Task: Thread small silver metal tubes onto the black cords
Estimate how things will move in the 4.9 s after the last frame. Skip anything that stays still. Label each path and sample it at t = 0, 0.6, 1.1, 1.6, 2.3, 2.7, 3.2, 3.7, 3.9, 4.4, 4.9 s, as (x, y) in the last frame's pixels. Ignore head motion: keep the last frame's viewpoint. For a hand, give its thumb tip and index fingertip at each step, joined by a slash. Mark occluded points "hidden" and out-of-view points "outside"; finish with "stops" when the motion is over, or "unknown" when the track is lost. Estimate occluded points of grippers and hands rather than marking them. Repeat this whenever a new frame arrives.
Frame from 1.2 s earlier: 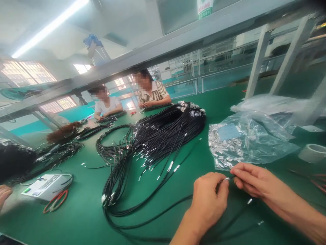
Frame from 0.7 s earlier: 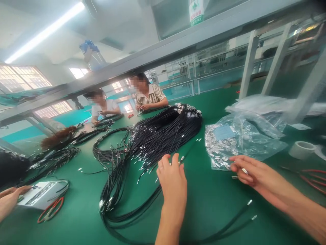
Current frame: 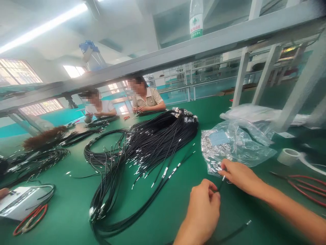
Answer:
black cord with metal tip: (219, 189) (218, 185) (217, 187) (215, 191) (208, 188) (212, 194) (212, 195) (184, 222) (184, 222) (184, 222) (180, 220)
small silver metal tube: hidden (226, 172) (226, 178) (223, 187) (224, 174) (230, 181) (230, 181) (225, 180) (224, 184) (223, 177) (222, 175)
left hand: (216, 194)/(220, 194) (215, 189)/(220, 191) (216, 190)/(221, 192) (218, 189)/(226, 197) (213, 185)/(218, 192) (219, 192)/(223, 199) (219, 192)/(224, 200) (216, 190)/(220, 198) (217, 190)/(221, 196) (221, 193)/(222, 192) (214, 182)/(220, 183)
right hand: (221, 171)/(224, 172) (228, 167)/(226, 172) (225, 172)/(223, 178) (220, 181)/(217, 180) (227, 173)/(223, 170) (229, 171)/(226, 165) (228, 172)/(226, 168) (225, 174)/(220, 170) (223, 174)/(217, 169) (219, 179)/(216, 186) (227, 174)/(225, 184)

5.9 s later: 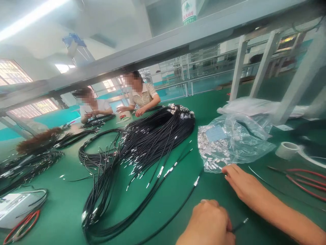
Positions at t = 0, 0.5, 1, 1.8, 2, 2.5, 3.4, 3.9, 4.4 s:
black cord with metal tip: (233, 230) (212, 188) (205, 196) (213, 200) (214, 200) (211, 196) (207, 193) (208, 197) (208, 199)
small silver metal tube: hidden (223, 177) (221, 186) (230, 187) (230, 187) (226, 182) (221, 179) (226, 184) (222, 191)
left hand: (228, 241)/(234, 240) (210, 190)/(216, 195) (213, 192)/(220, 200) (220, 197)/(227, 206) (220, 198)/(226, 206) (218, 190)/(224, 197) (215, 187)/(222, 194) (217, 193)/(224, 202) (218, 195)/(222, 202)
right hand: (228, 175)/(224, 178) (227, 171)/(223, 175) (219, 184)/(217, 190) (228, 181)/(225, 168) (225, 177)/(222, 169) (233, 177)/(228, 167) (223, 175)/(216, 175) (228, 181)/(223, 186) (225, 186)/(221, 191)

